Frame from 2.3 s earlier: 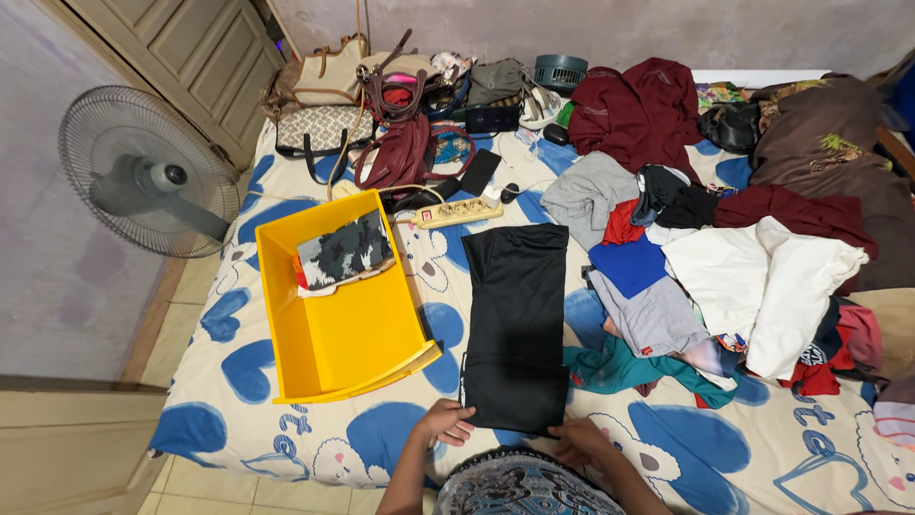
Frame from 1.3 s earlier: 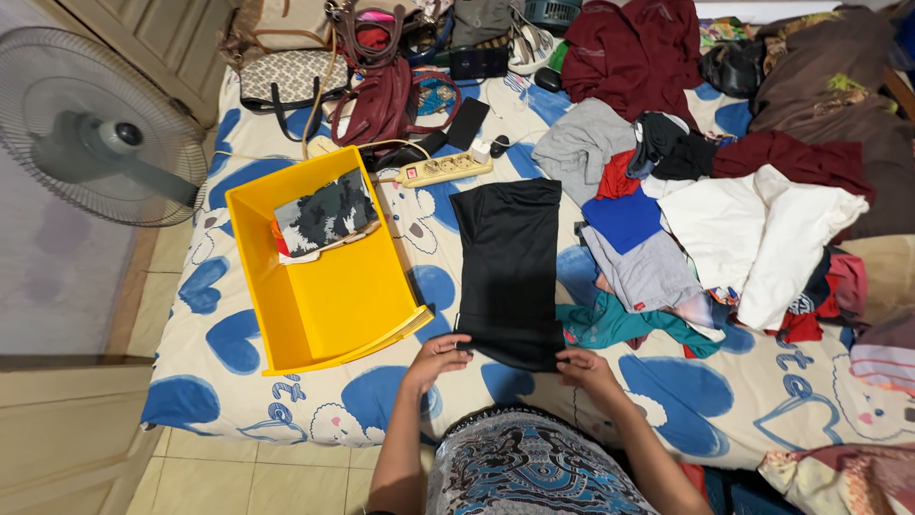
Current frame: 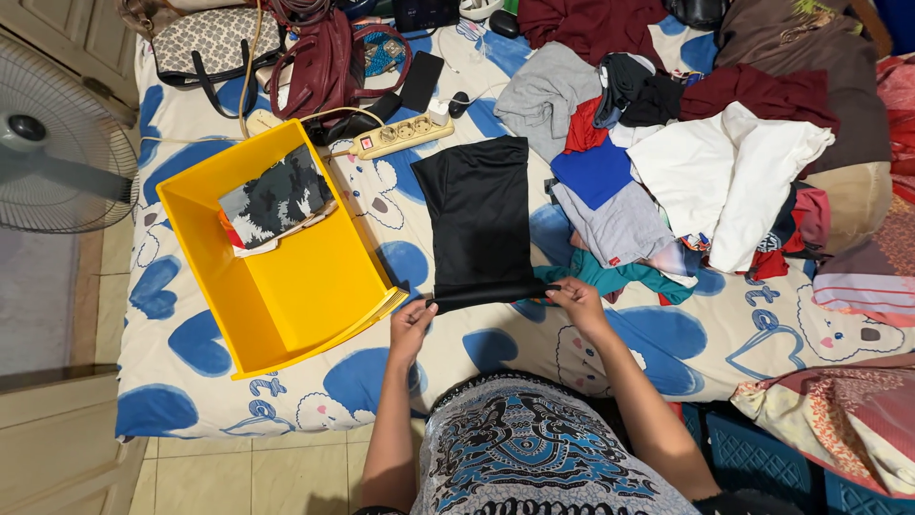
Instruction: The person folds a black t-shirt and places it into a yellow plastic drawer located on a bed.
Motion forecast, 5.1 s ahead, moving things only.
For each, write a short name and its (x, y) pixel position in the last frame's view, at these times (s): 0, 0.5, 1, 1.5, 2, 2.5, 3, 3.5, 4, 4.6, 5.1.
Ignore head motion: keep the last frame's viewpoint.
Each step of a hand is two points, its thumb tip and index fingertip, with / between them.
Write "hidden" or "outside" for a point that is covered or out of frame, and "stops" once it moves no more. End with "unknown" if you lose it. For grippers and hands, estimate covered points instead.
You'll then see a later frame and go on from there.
black t-shirt: (479, 225) (477, 234) (485, 246) (480, 251) (483, 248) stops
left hand: (434, 309)/(435, 307) (443, 329)/(443, 331) (446, 321)/(435, 316) (441, 315)/(436, 314) (444, 310)/(442, 310) (439, 300)/(437, 299) (440, 287)/(440, 285) (448, 287)/(439, 280) (453, 350)/(451, 356) (445, 337)/(452, 345) (441, 337)/(444, 329)
right hand: (550, 293)/(549, 290) (545, 323)/(544, 321) (539, 322)/(547, 297) (530, 310)/(542, 303) (529, 305)/(538, 299) (529, 288)/(534, 292) (530, 277)/(534, 282) (532, 276)/(545, 266) (533, 329)/(542, 323) (527, 320)/(528, 328) (537, 321)/(548, 296)

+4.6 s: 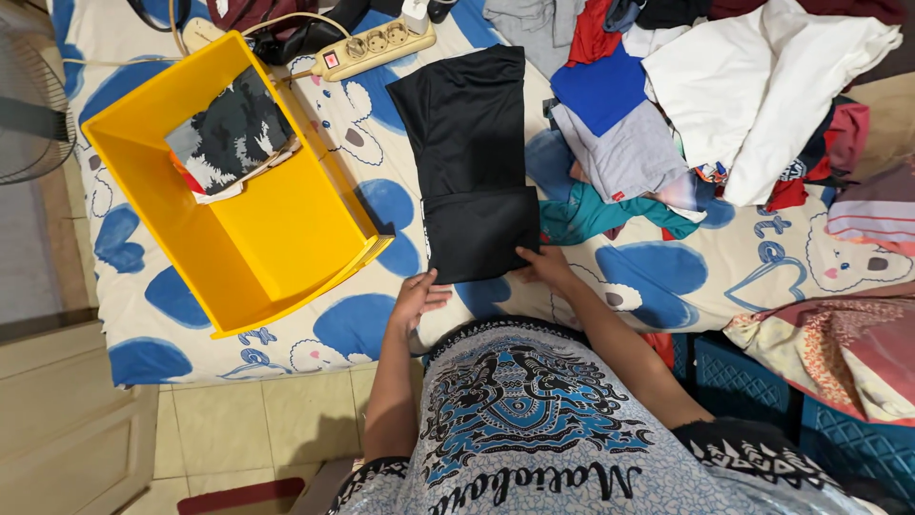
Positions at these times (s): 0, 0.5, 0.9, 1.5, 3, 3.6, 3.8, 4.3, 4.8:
black t-shirt: (470, 164) (469, 167) (462, 151) (461, 146) (471, 171) (468, 173) (467, 176) (464, 173) (465, 150)
left hand: (434, 270)/(441, 277) (429, 272)/(432, 262) (419, 250)/(420, 234) (418, 241)/(418, 243) (418, 235)/(408, 224) (439, 287)/(431, 303) (433, 289)/(433, 301) (429, 281)/(427, 292) (422, 257)/(422, 235)
right hand: (519, 250)/(520, 257) (530, 252)/(543, 223) (529, 244)/(526, 221) (544, 200)/(542, 193) (527, 205)/(541, 183) (514, 261)/(523, 268) (513, 262)/(533, 256) (519, 249)/(522, 239) (557, 232)/(540, 199)

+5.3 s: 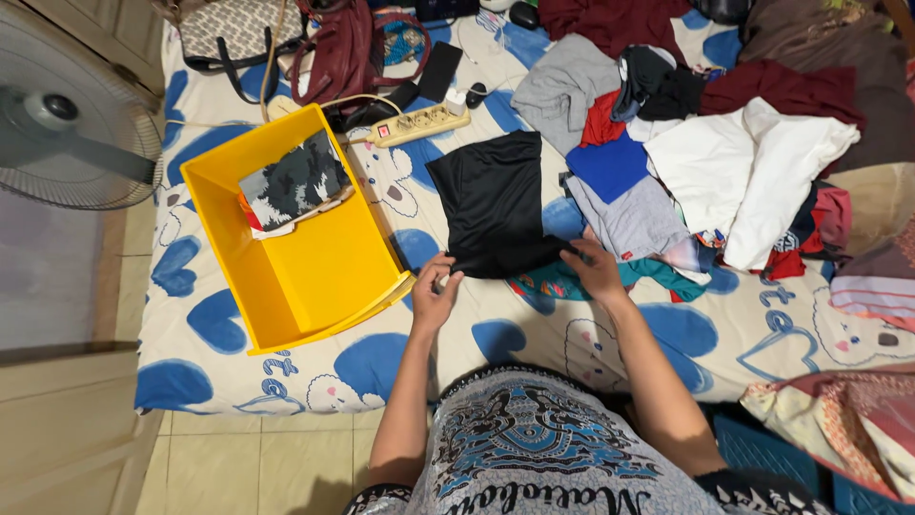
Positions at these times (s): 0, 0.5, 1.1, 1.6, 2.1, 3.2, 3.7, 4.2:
black t-shirt: (493, 206) (493, 213) (496, 242) (495, 266) (494, 255) (492, 260) (508, 293) (531, 334)
left hand: (458, 274)/(449, 274) (451, 280)/(445, 292) (456, 304)/(450, 316) (452, 307)/(448, 305) (446, 263)/(444, 258) (456, 269)/(458, 273) (463, 309)/(448, 312) (478, 326)/(481, 338)
right hand: (565, 255)/(563, 252) (562, 266)/(562, 274) (554, 284)/(553, 292) (554, 297)/(557, 302) (548, 241)/(547, 238) (527, 253)/(526, 254) (555, 299)/(569, 276) (571, 303)/(572, 315)

